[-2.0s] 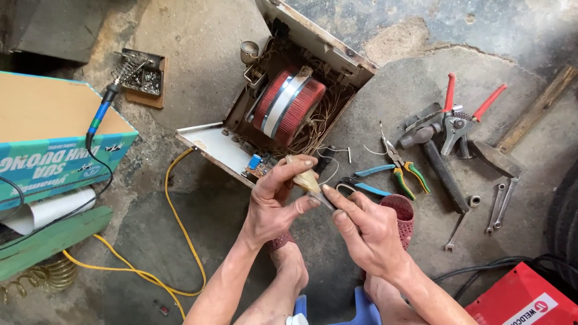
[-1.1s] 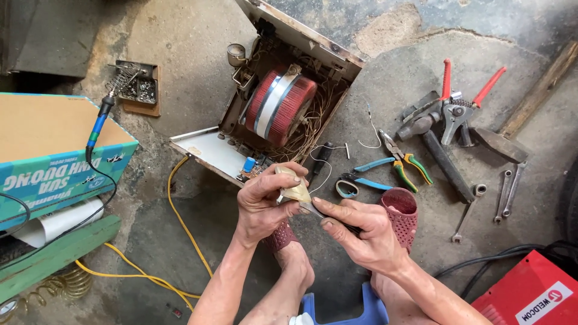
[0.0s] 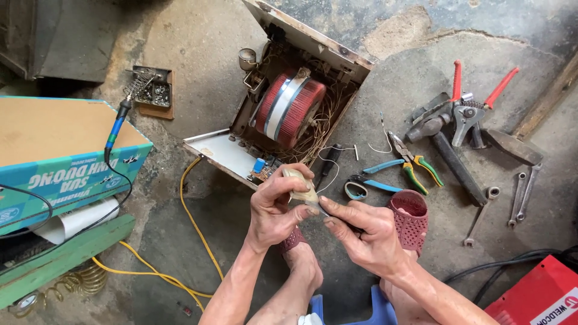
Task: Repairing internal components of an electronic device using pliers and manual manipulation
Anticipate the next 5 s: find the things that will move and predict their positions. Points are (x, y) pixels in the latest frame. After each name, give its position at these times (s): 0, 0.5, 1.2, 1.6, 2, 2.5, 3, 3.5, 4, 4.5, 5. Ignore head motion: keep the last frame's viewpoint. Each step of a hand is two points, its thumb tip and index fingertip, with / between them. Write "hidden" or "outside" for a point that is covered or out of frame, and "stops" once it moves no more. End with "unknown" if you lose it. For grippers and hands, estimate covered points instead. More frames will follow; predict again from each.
small yellowed analog panel meter: (302, 190) (310, 192) (311, 192) (312, 195) (309, 194) (304, 191) (303, 191) (313, 194) (312, 192) (314, 192) (310, 189)
short knife with dark handle: (322, 210) (336, 210) (330, 207) (330, 209) (327, 207) (325, 207) (345, 202) (350, 198) (350, 205) (344, 199) (353, 214)
left hand: (317, 215)/(308, 191) (324, 207)/(318, 184) (320, 204)/(317, 181) (319, 207)/(320, 190) (316, 205)/(317, 189) (312, 201)/(314, 187) (303, 197)/(305, 177) (314, 200)/(318, 178) (319, 198)/(317, 179) (321, 196)/(317, 180) (302, 188)/(308, 176)
right hand: (328, 225)/(323, 201) (334, 216)/(338, 181) (334, 214)/(333, 200) (331, 216)/(332, 208) (328, 217)/(331, 212) (326, 215)/(336, 214) (336, 211)/(334, 202) (326, 207)/(326, 199) (331, 202)/(330, 199) (331, 197)/(334, 199) (329, 203)/(328, 203)

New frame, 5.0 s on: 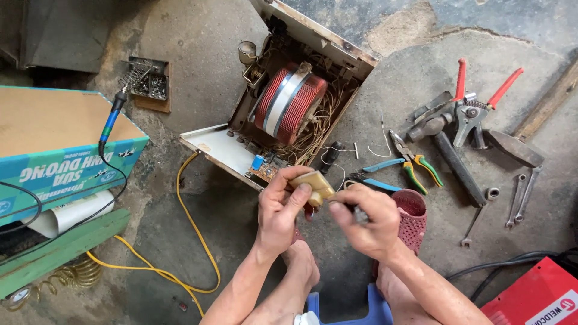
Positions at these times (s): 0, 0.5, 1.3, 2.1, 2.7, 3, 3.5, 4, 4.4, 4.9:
small yellowed analog panel meter: (313, 186) (315, 187) (328, 190) (324, 192) (323, 190) stops
short knife with dark handle: (358, 212) (368, 196) (366, 186) (369, 200) (373, 198) (372, 201) (362, 216) (356, 226) stops
left hand: (306, 185)/(312, 173) (307, 190)/(312, 173) (326, 217)/(319, 172) (330, 213)/(324, 164) (331, 211)/(326, 162) (331, 211)/(321, 158) (330, 211)/(318, 159) (329, 214)/(318, 160) (327, 216)/(319, 159) (328, 211)/(319, 158)
right hand: (333, 201)/(332, 201) (338, 199)/(334, 190) (346, 189)/(339, 190) (330, 209)/(354, 178) (332, 205)/(359, 184) (330, 206)/(360, 183) (323, 214)/(354, 199) (323, 210)/(347, 209) (321, 209)/(347, 207) (319, 208)/(341, 211)

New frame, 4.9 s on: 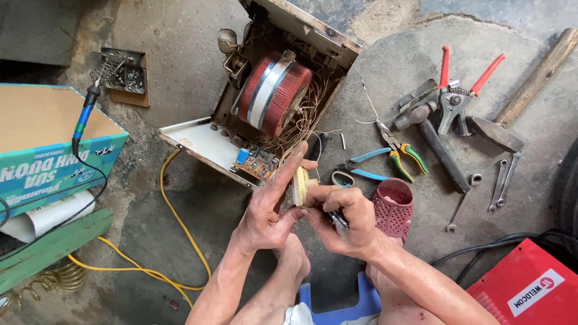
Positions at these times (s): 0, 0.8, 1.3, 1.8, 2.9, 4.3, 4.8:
small yellowed analog panel meter: (303, 187) (293, 177) stops
short knife with dark handle: (338, 220) (316, 184) stops
left hand: (313, 207)/(301, 153) (273, 169)/(303, 155) (305, 194)/(305, 164) (303, 188)/(304, 162) stops
right hand: (303, 204)/(325, 206) (316, 191)/(303, 156) (310, 193)/(298, 163) (315, 191)/(307, 159) (311, 193)/(305, 174) (318, 193)/(312, 159) (312, 192)/(302, 172)

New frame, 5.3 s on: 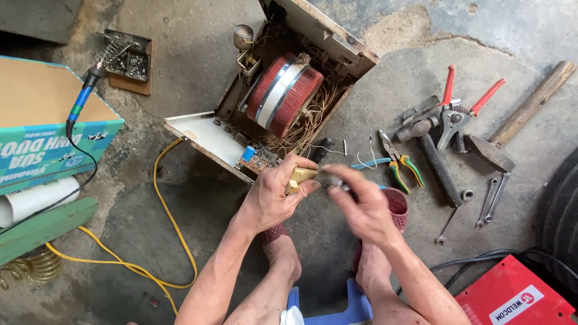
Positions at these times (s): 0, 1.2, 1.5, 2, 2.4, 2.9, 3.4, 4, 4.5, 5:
small yellowed analog panel meter: (300, 178) (309, 184) (303, 183) (310, 175) (312, 178) (299, 183) (306, 187) (305, 190) (303, 188) (306, 181)
short knife with dark handle: (334, 181) (324, 200) (338, 179) (339, 177) (330, 193) (348, 186) (331, 195) (330, 193) (330, 188) (340, 184)
left hand: (313, 186)/(313, 169) (325, 194)/(322, 176) (313, 192)/(317, 174) (314, 187)/(327, 150) (322, 196)/(330, 159) (318, 199)/(319, 167) (324, 202)/(326, 169) (324, 196)/(326, 174) (323, 189)/(320, 172) (317, 198)/(321, 164)
right hand: (335, 189)/(327, 170) (336, 182)/(321, 174) (325, 173)/(320, 174) (343, 186)/(335, 148) (327, 201)/(331, 152) (343, 197)/(345, 168) (331, 202)/(329, 189) (329, 199)/(329, 186) (328, 195)/(330, 183) (331, 190)/(337, 179)

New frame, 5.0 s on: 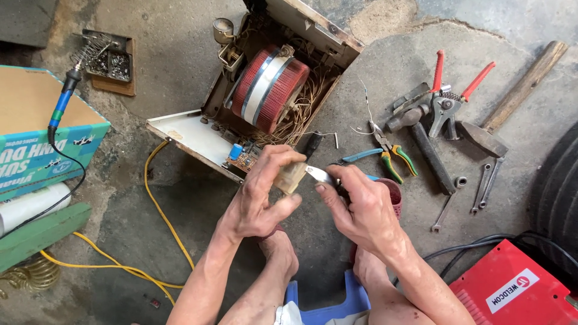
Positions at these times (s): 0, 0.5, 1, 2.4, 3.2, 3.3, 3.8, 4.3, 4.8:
small yellowed analog panel meter: (290, 178) (296, 177) (306, 177) (306, 190) (300, 193) (301, 194) (296, 195) (297, 198) (302, 195)
short knife with dark handle: (326, 179) (333, 180) (348, 185) (346, 190) (325, 191) (325, 191) (325, 193) (324, 190) (325, 183)
left hand: (302, 195)/(305, 160) (308, 195)/(307, 160) (314, 204)/(314, 174) (306, 207)/(306, 168) (295, 205)/(309, 172) (294, 206)/(309, 173) (286, 205)/(308, 177) (283, 211)/(311, 178) (297, 206)/(309, 174)
right hand: (317, 186)/(323, 173) (322, 186)/(330, 167) (311, 202)/(316, 155) (311, 212)/(316, 163) (329, 194)/(320, 185) (329, 195)/(320, 186) (328, 193)/(320, 187) (326, 192)/(317, 181) (324, 191)/(316, 174)

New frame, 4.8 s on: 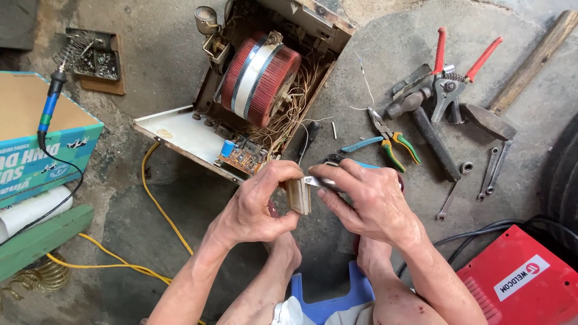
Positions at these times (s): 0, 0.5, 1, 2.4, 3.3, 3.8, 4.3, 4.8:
small yellowed analog panel meter: (298, 195) (301, 186) (311, 178) (317, 180) (308, 169) stops
short knife with dark handle: (322, 182) (346, 182) (352, 181) (347, 151) (361, 167) stops
clear plastic meter cover: hidden hidden (300, 191) (284, 190) (278, 191) stops
left hand: (294, 206)/(304, 174) (300, 198)/(301, 167) (305, 200)/(299, 168) (310, 198)/(307, 160) (305, 190)/(290, 153) stops
right hand: (320, 190)/(311, 173) (318, 192)/(317, 176) (324, 178)/(316, 171) (322, 160)/(319, 166) (330, 188)/(328, 167) (323, 184)/(324, 172) stops

